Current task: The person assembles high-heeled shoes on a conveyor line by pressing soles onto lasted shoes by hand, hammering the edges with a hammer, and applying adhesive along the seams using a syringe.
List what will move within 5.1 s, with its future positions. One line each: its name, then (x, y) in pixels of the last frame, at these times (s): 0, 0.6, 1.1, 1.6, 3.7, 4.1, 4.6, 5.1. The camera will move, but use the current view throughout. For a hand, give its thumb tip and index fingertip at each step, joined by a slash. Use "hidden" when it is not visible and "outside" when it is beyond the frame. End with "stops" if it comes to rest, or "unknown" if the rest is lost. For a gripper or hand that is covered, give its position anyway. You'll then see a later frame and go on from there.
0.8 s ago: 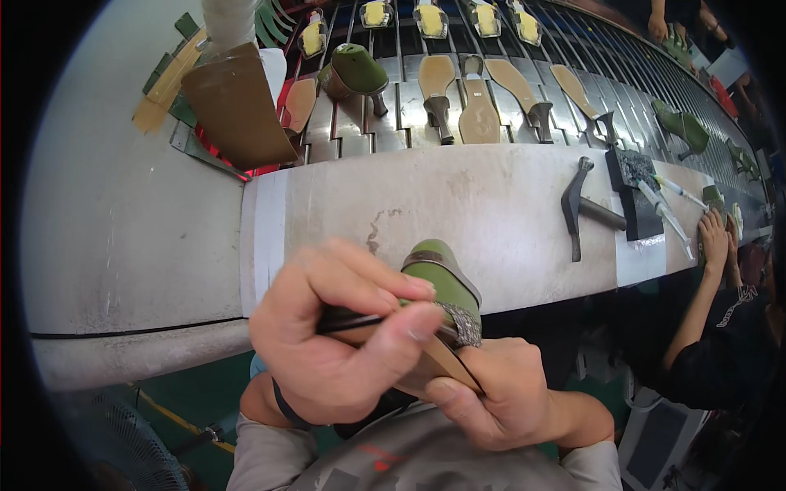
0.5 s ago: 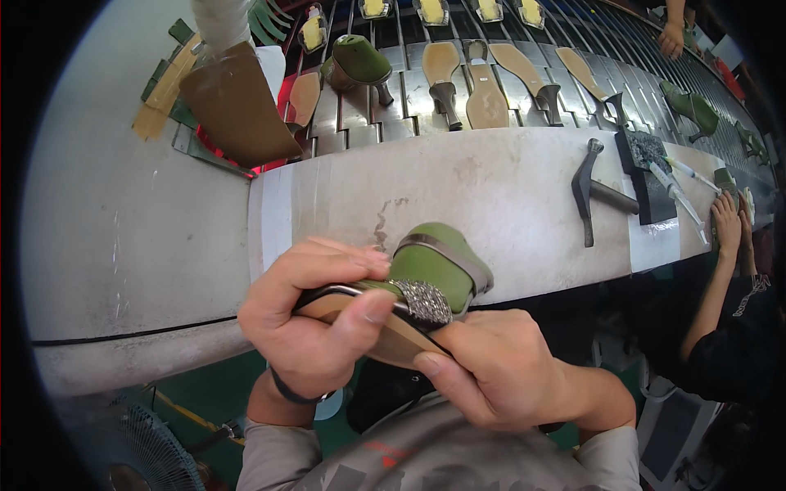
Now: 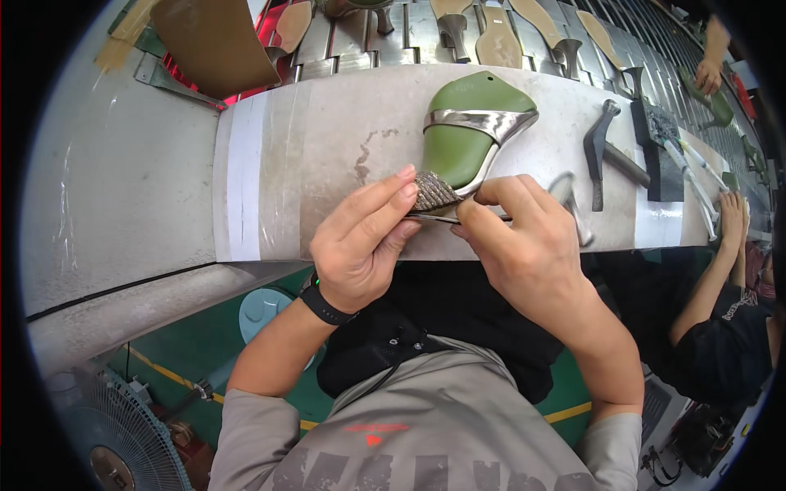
high-heeled shoe with tan sole on green last: (467, 160) (469, 161) (471, 161) (474, 155) (402, 200) (403, 198) (424, 177) (403, 190)
left hand: (418, 218)/(416, 181) (413, 208)/(416, 180) (426, 212)/(441, 173) (439, 205)/(448, 192) (333, 128)/(438, 154) (328, 126)/(436, 151) (363, 37)/(451, 92) (371, 79)/(404, 94)
right hand: (480, 226)/(473, 214) (470, 222)/(484, 209) (484, 213)/(503, 205) (484, 210)/(504, 196) (440, 227)/(433, 208) (439, 233)/(427, 200) (468, 152)/(447, 111) (473, 140)/(476, 119)

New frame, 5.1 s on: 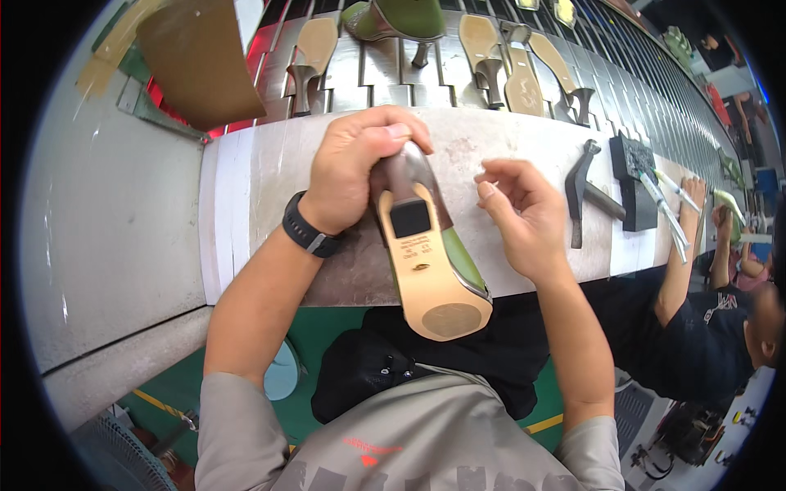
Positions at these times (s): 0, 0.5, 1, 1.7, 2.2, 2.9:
high-heeled shoe with tan sole on green last: (424, 239) (432, 249) (444, 238) (437, 271) (470, 369) (473, 375)
left hand: (396, 128)/(424, 144) (418, 125)/(443, 142) (444, 102)/(469, 141) (449, 164)/(462, 182) (494, 287)/(503, 295) (514, 301)/(507, 292)
right hand: (481, 188)/(484, 168) (474, 215)/(486, 180) (474, 162)/(492, 168) (474, 261)/(483, 252) (476, 371)/(486, 376) (474, 377)/(497, 377)

